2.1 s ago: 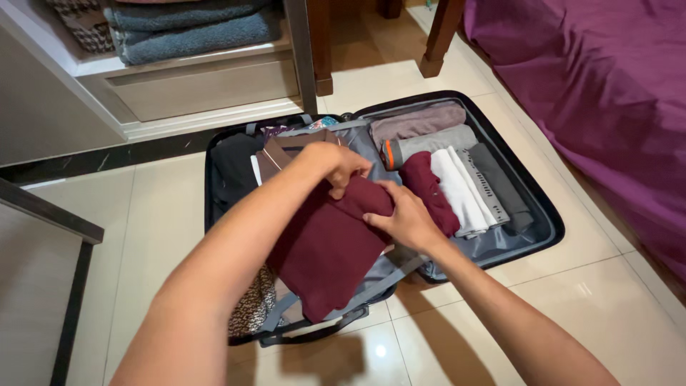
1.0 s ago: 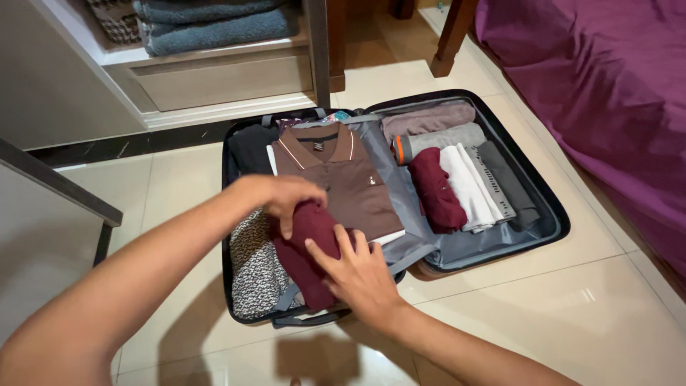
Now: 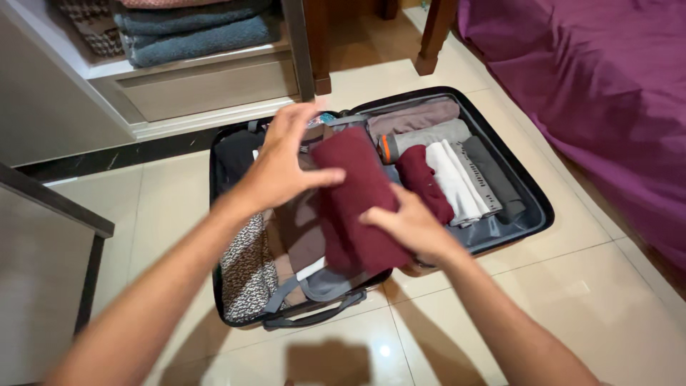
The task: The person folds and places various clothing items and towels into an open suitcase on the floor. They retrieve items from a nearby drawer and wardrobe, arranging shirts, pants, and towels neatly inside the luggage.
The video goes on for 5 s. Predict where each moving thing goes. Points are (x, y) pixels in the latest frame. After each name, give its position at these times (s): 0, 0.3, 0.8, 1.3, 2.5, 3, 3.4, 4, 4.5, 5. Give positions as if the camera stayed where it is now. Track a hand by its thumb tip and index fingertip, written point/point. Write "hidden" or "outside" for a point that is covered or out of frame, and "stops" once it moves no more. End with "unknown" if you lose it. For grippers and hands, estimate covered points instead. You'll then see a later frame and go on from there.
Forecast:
maroon polo shirt: (359, 202) (419, 165) (423, 170) (402, 168) (403, 185) (404, 188) (404, 185) (397, 179) stops
left hand: (338, 181)/(320, 105) (353, 133)/(370, 161) (426, 146)/(405, 144) (412, 156)/(386, 176) (402, 164)/(406, 150) (406, 162)/(407, 157) (413, 167)/(408, 157) (431, 212)/(445, 178) (459, 234)/(478, 211) (441, 222)/(455, 182)
right hand: (367, 216)/(367, 196) (437, 172)/(420, 161) (429, 171)/(424, 164) (403, 179)/(421, 163) (414, 212)/(420, 199) (414, 225)/(417, 222) (395, 207)/(416, 185) (450, 196)/(478, 174) (483, 201)/(515, 200) (471, 197)/(499, 191)

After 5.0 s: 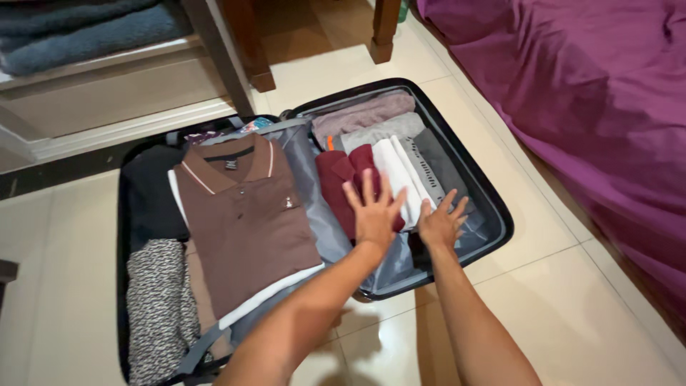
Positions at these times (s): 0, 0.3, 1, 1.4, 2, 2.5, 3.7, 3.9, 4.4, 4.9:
brown polo shirt: (247, 220) (247, 220) (230, 227) (234, 220) (213, 178) (167, 118) (268, 242) (268, 243) (264, 242) (262, 247)
left hand: (393, 234)/(404, 189) (381, 215)/(374, 181) (219, 315)/(211, 274) (225, 307)/(221, 269) (195, 204)/(190, 181) (13, 22)/(20, 6) (242, 174)/(252, 164) (240, 185)/(247, 175) (228, 209)/(250, 177) (219, 224)/(240, 197)
right hand: (425, 202)/(455, 192) (396, 191)/(416, 172) (248, 313)/(215, 281) (254, 277)/(238, 266) (225, 191)/(222, 175) (103, 20)/(113, 1) (272, 195)/(263, 185) (269, 184)/(265, 163) (273, 210)/(256, 180) (258, 230)/(250, 197)

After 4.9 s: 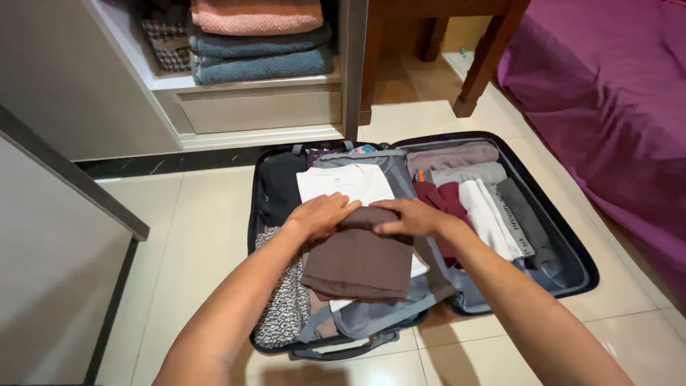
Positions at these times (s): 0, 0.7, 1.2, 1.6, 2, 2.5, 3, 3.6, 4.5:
brown polo shirt: (360, 253) (357, 263) (354, 239) (358, 244) (365, 240) (371, 246) (538, 241) (561, 273) (556, 279)
left hand: (334, 224)/(355, 205) (334, 249)/(347, 227) (339, 237)/(351, 203) (329, 252)/(357, 221) (333, 257)/(350, 225) (342, 261)/(358, 242) (488, 252)/(486, 218) (521, 306)/(513, 267) (512, 305)/(518, 268)
right hand: (376, 233)/(370, 205) (371, 240)/(371, 203) (379, 238)/(359, 209) (361, 241)/(363, 218) (364, 265)/(374, 230) (374, 269)/(380, 232) (519, 262)/(505, 218) (553, 297)/(528, 265) (541, 300)/(527, 265)

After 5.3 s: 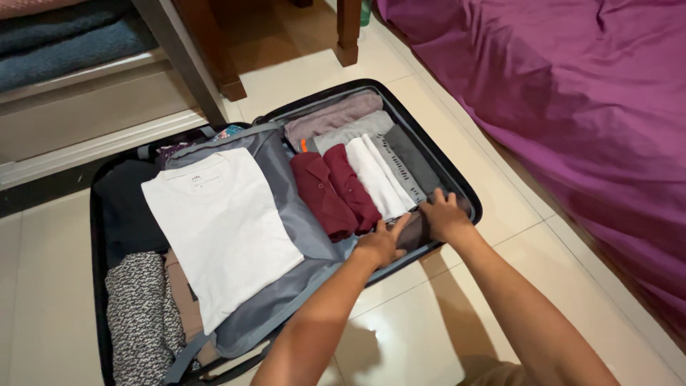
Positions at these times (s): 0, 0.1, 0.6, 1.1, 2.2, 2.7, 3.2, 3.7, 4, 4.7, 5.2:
white T-shirt: (223, 232) (223, 232) (223, 232) (214, 239) (180, 222) (82, 167) (189, 235) (169, 227) (168, 221) (176, 225) (200, 216)
left hand: (403, 255)/(406, 213) (401, 257)/(404, 212) (298, 191)/(299, 171) (197, 236)/(156, 244) (118, 173)/(137, 170) (80, 190)/(60, 152) (180, 272)/(188, 269) (205, 283)/(208, 246) (204, 247)/(211, 229) (198, 258)/(203, 227) (199, 237)/(189, 199)
right hand: (433, 227)/(417, 203) (437, 233)/(431, 202) (411, 216)/(412, 196) (251, 211)/(274, 191) (197, 158)/(200, 166) (220, 132)/(198, 123) (262, 238)/(255, 225) (251, 213)/(250, 204) (225, 271)/(211, 236) (202, 222)/(216, 215) (216, 197)/(230, 200)

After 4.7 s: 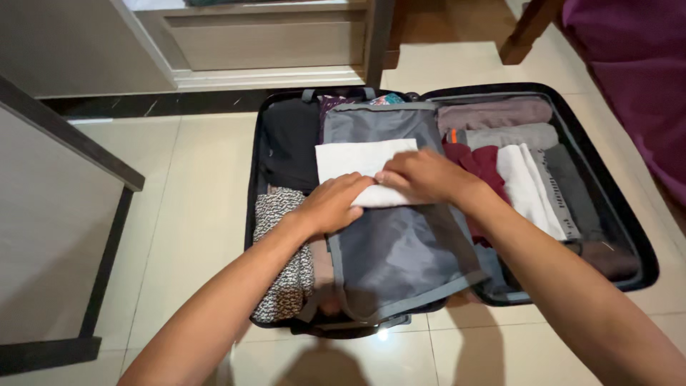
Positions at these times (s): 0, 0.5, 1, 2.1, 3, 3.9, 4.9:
white T-shirt: (370, 175) (374, 171) (359, 160) (570, 199) (614, 171) (612, 179) (579, 182)
left hand: (360, 211)/(374, 184) (358, 190)/(359, 151) (340, 181)/(359, 154) (517, 161)/(512, 156) (566, 197)/(579, 166) (576, 168)/(578, 151) (296, 32)/outside
right hand: (382, 180)/(388, 176) (383, 158)/(388, 164) (366, 174)/(380, 154) (543, 237)/(544, 175) (570, 211)/(607, 170) (565, 212)/(591, 182) (295, 16)/outside

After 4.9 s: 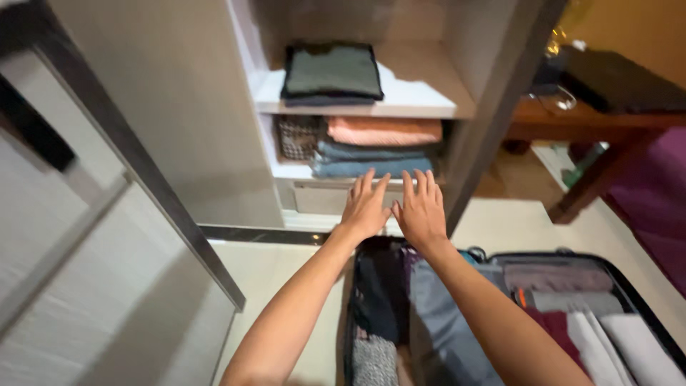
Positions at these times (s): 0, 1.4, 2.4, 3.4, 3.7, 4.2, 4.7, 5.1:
olive green shirt: (331, 72) (297, 67) (454, 325) (464, 313) (490, 303) (494, 349) (480, 350) (526, 243)
dark navy shirt: (330, 101) (330, 101) (413, 348) (469, 380) stops
left hand: (390, 212)/(387, 174) (297, 123)/(310, 120) (406, 268)/(434, 262) (466, 353)/(467, 332) (481, 296)/(487, 281) (486, 263)/(491, 255) (468, 279)/(469, 267) (466, 228)/(470, 219)
right hand: (393, 205)/(406, 172) (314, 104)/(311, 79) outside/(454, 352) (501, 362)/(505, 350) (525, 309)/(517, 295) (531, 281)/(524, 268) (522, 308)/(523, 301) (579, 255)/(572, 235)

